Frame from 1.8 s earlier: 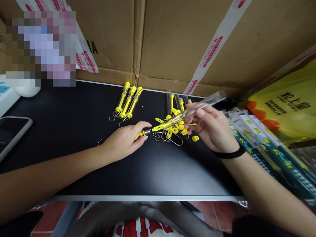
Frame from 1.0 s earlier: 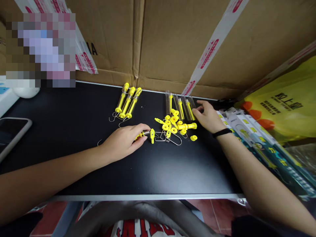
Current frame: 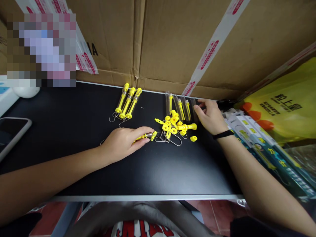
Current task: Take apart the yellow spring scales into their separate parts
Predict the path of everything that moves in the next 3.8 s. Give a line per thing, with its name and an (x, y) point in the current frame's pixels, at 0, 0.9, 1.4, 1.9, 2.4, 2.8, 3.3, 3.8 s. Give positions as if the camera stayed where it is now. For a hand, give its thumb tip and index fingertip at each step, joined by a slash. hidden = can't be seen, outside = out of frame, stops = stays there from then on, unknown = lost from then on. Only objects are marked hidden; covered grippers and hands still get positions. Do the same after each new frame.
clear plastic tube: (194, 107) (194, 108) (193, 107) (202, 113) stops
flat yellow hanger tab: (154, 136) (152, 137) (149, 137) (152, 139) (158, 143) (161, 142) stops
left hand: (147, 140)/(152, 132) (143, 138)/(149, 135) (145, 140)/(150, 136) (147, 141)/(151, 137) (150, 145)/(151, 143) stops
right hand: (195, 107)/(197, 102) (194, 113)/(193, 104) (191, 112)/(189, 104) (185, 118)/(180, 114) (160, 147)/(157, 147) (163, 144)/(157, 142) (161, 147)/(157, 142) (163, 145)/(160, 146)

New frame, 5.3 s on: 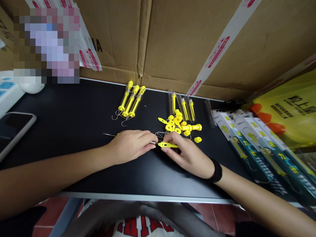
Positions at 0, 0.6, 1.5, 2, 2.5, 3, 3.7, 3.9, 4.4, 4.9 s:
right hand: (164, 149)/(165, 146) (165, 147)/(164, 149) (165, 147)/(166, 154) (164, 151)/(164, 153) (166, 151)/(162, 146) (164, 149)/(163, 148) (165, 149)/(165, 151) (163, 152)/(162, 150) (163, 150)/(163, 151) (164, 148)/(167, 153)

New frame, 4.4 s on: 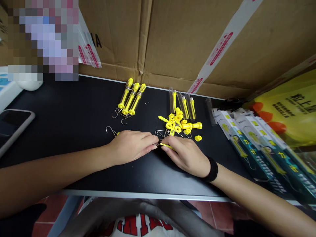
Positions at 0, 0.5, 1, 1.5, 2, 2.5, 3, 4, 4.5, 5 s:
yellow scale rod with spring: (140, 141) (139, 141) (139, 140) (141, 141) (150, 143) (176, 122) (154, 141) (143, 138) (144, 143) (143, 140)
flat yellow hanger tab: (167, 145) (168, 145) (191, 124) (186, 122) hidden hidden hidden hidden hidden hidden
metal wire hook: (110, 130) (110, 130) (108, 130) (108, 130) (116, 135) (154, 127) (150, 114) (162, 135) (167, 142) (163, 134)
round yellow end cap: hidden hidden hidden hidden hidden (161, 120) (148, 122) (149, 136) (151, 140) (149, 136)
left hand: (154, 146)/(153, 144) (154, 145)/(153, 144) (153, 146)/(151, 144) (154, 146)/(153, 139) (152, 146)/(163, 135) (151, 134)/(152, 128) (150, 124)/(155, 127) (155, 139)/(156, 142) (158, 145)/(158, 145) (156, 140)/(156, 142)
right hand: (163, 148)/(163, 149) (164, 147)/(167, 151) (183, 124)/(183, 125) (180, 124)/(179, 117) (162, 148)/(163, 148) (190, 128)/(191, 130) (162, 163)/(166, 164) (165, 141)/(163, 134) (162, 147)/(165, 144) (168, 137)/(168, 130)

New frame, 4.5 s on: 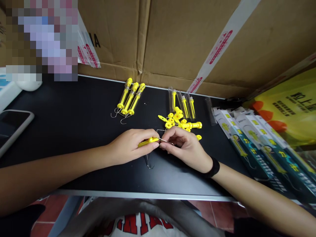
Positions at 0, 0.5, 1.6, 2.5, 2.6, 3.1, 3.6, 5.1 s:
yellow scale rod with spring: (143, 143) (142, 140) (143, 142) (149, 151) (152, 152) (147, 142) (148, 143) (153, 147)
metal wire hook: (166, 142) (162, 133) (166, 136) (161, 154) (161, 157) (160, 144) (160, 140) (164, 142)
left hand: (157, 144)/(158, 144) (156, 140)/(155, 142) (153, 144)/(157, 144) (154, 154)/(167, 142) (154, 154)/(167, 145) (152, 145)/(157, 140) (154, 146)/(160, 130) (153, 149)/(161, 137)
right hand: (161, 146)/(165, 144) (167, 136)/(167, 130) (168, 141)/(170, 144) (164, 146)/(163, 153) (164, 147)/(165, 154) (165, 145)/(161, 148) (159, 149)/(160, 163) (155, 154)/(160, 169)

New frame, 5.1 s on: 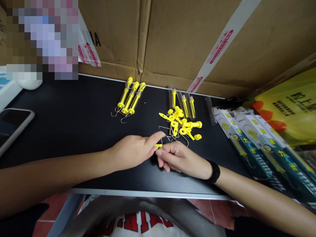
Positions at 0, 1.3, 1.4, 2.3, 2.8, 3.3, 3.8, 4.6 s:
left hand: (153, 148)/(161, 136) (152, 147)/(164, 134) (152, 146)/(164, 134) (151, 147)/(165, 136) (152, 148)/(165, 135) (150, 146)/(165, 134) (154, 146)/(161, 133) (150, 142)/(146, 146)
right hand: (155, 153)/(160, 168) (156, 155)/(169, 169) (157, 153)/(169, 168) (158, 152)/(170, 169) (158, 152)/(171, 170) (158, 151)/(172, 170) stops

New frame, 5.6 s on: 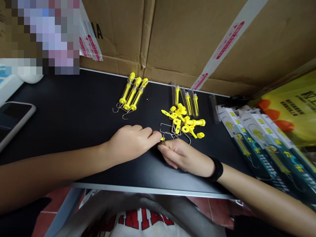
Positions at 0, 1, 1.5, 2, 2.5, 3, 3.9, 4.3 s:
yellow scale rod with spring: (154, 140) (149, 130) (149, 132) (155, 139) (159, 128) (161, 126) (155, 126) (154, 121)
metal wire hook: (166, 137) (167, 143) (168, 129) hidden hidden hidden hidden hidden
round yellow end cap: hidden hidden hidden hidden (149, 127) (156, 126) (175, 128) (179, 122)
left hand: (151, 137)/(149, 139) (153, 132)/(148, 132) (152, 136)/(150, 135) (152, 146)/(167, 124) (146, 133)/(158, 109) (149, 128)/(152, 126) (150, 130)/(151, 128) (147, 125)/(148, 122)
right hand: (158, 148)/(174, 165) (161, 154)/(173, 163) (171, 136)/(181, 141) (164, 145)/(160, 135) (172, 132)/(170, 132) (173, 132)/(171, 131) (172, 133)/(176, 127) (176, 127)/(181, 121)

